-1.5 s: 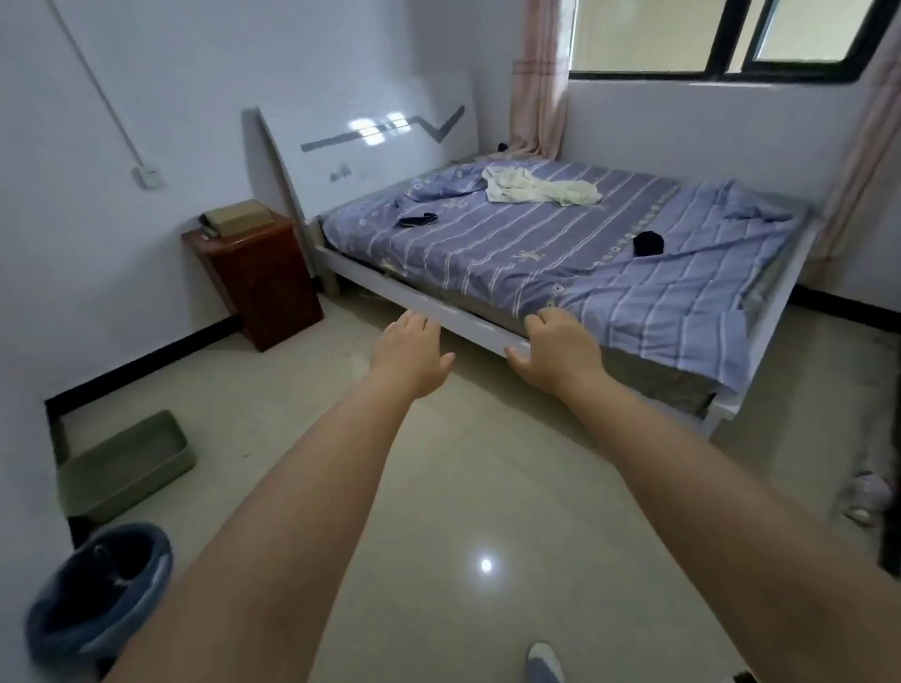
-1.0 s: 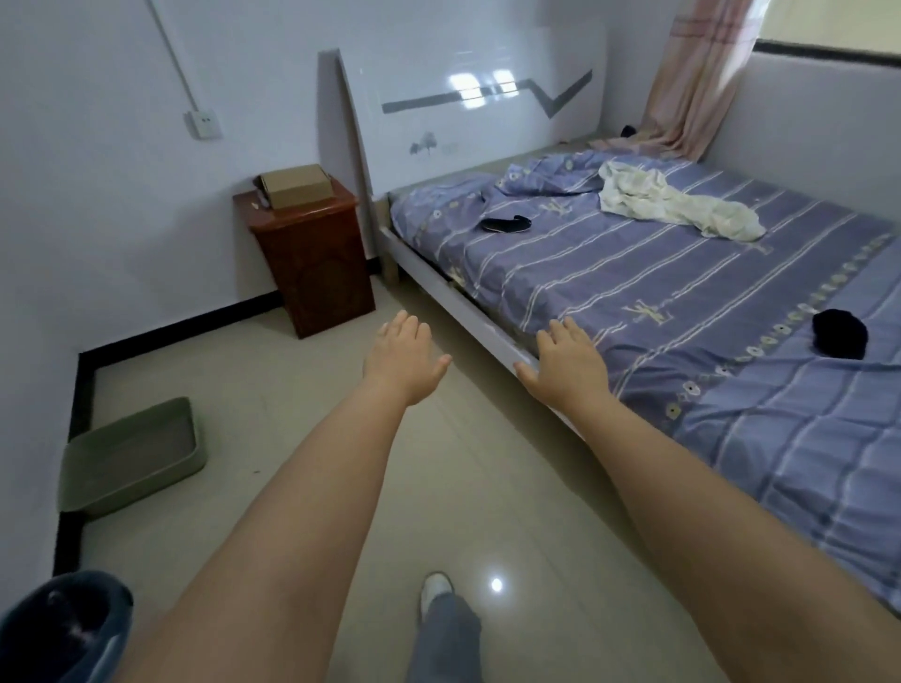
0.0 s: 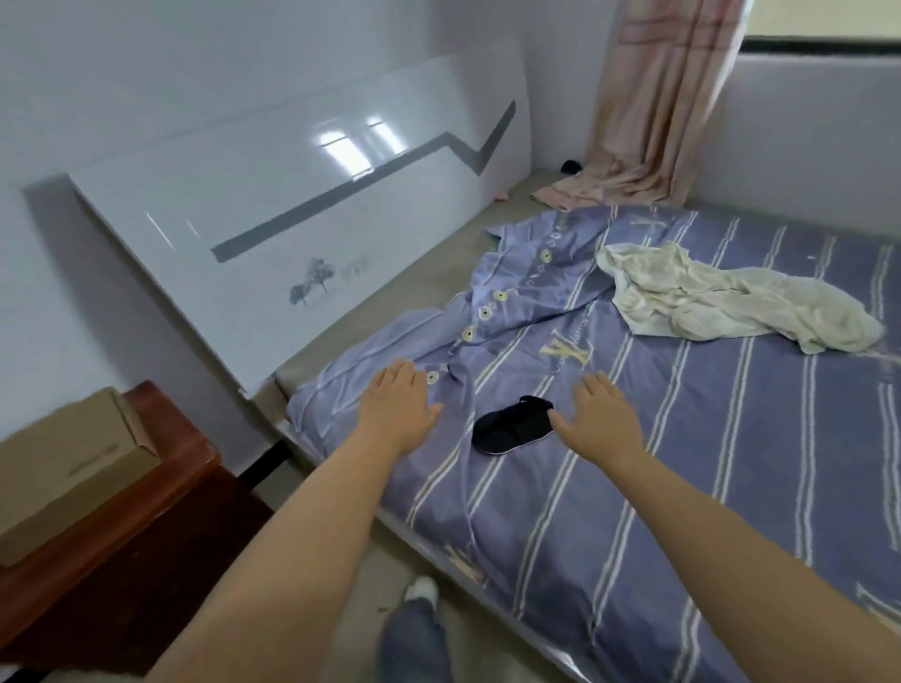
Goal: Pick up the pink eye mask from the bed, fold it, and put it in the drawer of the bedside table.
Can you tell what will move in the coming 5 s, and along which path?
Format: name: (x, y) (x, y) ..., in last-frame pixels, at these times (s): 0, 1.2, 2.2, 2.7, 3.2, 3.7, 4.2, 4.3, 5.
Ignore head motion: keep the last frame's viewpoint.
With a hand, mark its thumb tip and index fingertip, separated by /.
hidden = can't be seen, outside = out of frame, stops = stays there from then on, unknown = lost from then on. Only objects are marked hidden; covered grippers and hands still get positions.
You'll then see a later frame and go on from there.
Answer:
pink eye mask with black back: (511, 427) (519, 414) (535, 435) (551, 442) (545, 350) (542, 235) (592, 151) (593, 133) (586, 150)
left hand: (437, 398)/(419, 373) (480, 423)/(488, 426) (531, 428)/(532, 418) (543, 445)/(550, 435) (547, 344)/(539, 348) (530, 232)/(534, 236) (551, 153)/(558, 147) (543, 154)/(558, 138) (567, 151)/(584, 133)
right hand: (551, 409)/(577, 380) (522, 436)/(523, 415) (575, 438)/(577, 428) (621, 427)/(615, 420) (612, 335)/(608, 326) (620, 229)/(622, 233) (686, 158)/(678, 106) (654, 189)/(636, 152) (605, 170)/(597, 159)

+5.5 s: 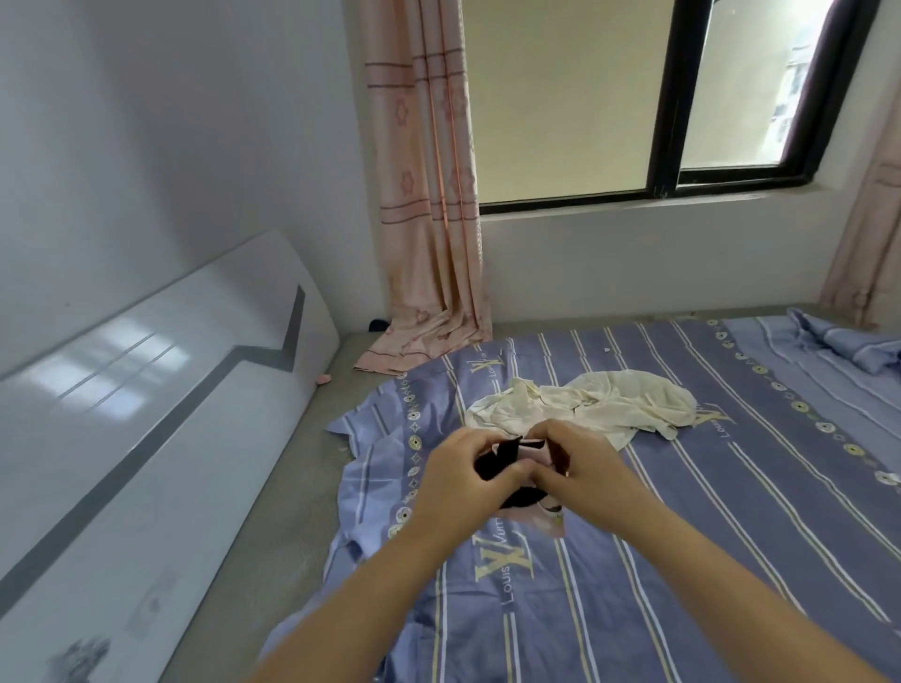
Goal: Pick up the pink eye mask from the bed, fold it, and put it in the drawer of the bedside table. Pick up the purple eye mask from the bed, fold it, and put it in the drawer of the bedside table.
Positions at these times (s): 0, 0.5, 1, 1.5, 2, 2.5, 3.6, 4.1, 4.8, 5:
pink eye mask with black back: (524, 482) (462, 567) outside hidden hidden hidden hidden hidden hidden hidden
left hand: (525, 462)/(520, 450) (430, 532)/(441, 542) outside unknown
right hand: (520, 458)/(520, 445) (486, 538)/(473, 520) outside unknown

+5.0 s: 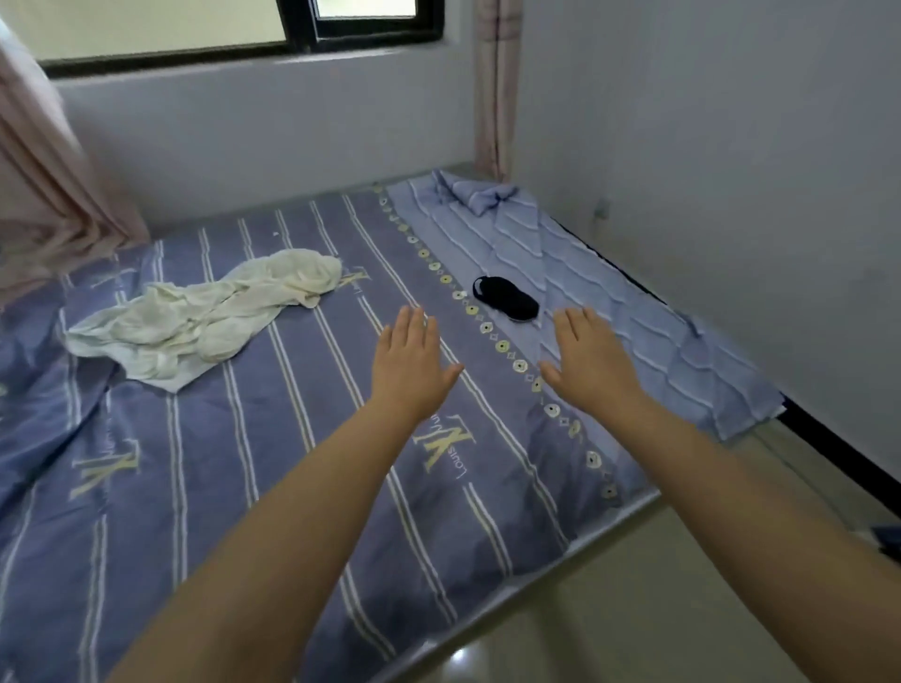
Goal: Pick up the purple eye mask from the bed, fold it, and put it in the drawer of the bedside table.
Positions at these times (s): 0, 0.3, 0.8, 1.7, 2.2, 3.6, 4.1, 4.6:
purple eye mask with black back: (507, 297) (507, 297) (507, 297) (553, 265) (556, 128) (535, 59) (538, 82) (573, 108)
left hand: (459, 360)/(427, 311) (478, 291)/(453, 261) (488, 329)/(466, 317) (534, 266)/(537, 266) (565, 106)/(566, 112) (525, 41)/(543, 37) (534, 80)/(543, 76) (567, 100)/(575, 105)
right hand: (539, 359)/(559, 308) (550, 289)/(561, 256) (523, 314)/(525, 295) (557, 243)/(546, 237) (599, 82)/(599, 95) (647, 42)/(631, 18) (611, 104)/(597, 87) (638, 16)/outside

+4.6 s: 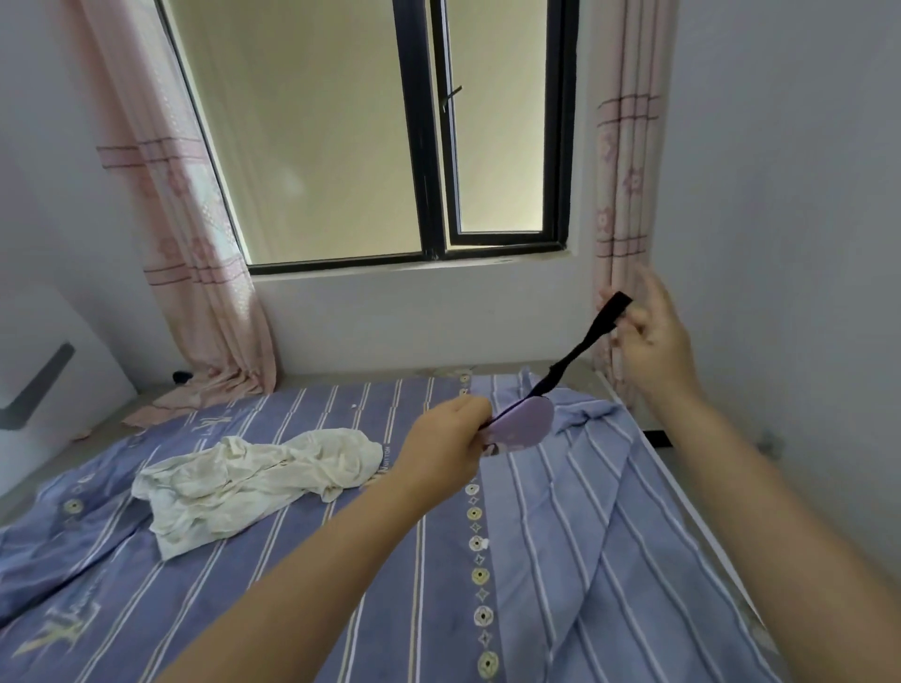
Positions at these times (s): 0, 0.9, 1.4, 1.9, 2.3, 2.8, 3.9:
purple eye mask with black back: (518, 423) (495, 439) (310, 645) outside hidden hidden hidden
left hand: (475, 428)/(477, 441) (481, 481)/(480, 457) (274, 598)/(276, 601) unknown
right hand: (617, 324)/(625, 269) (506, 413)/(530, 403) (293, 599)/(285, 601) outside unknown

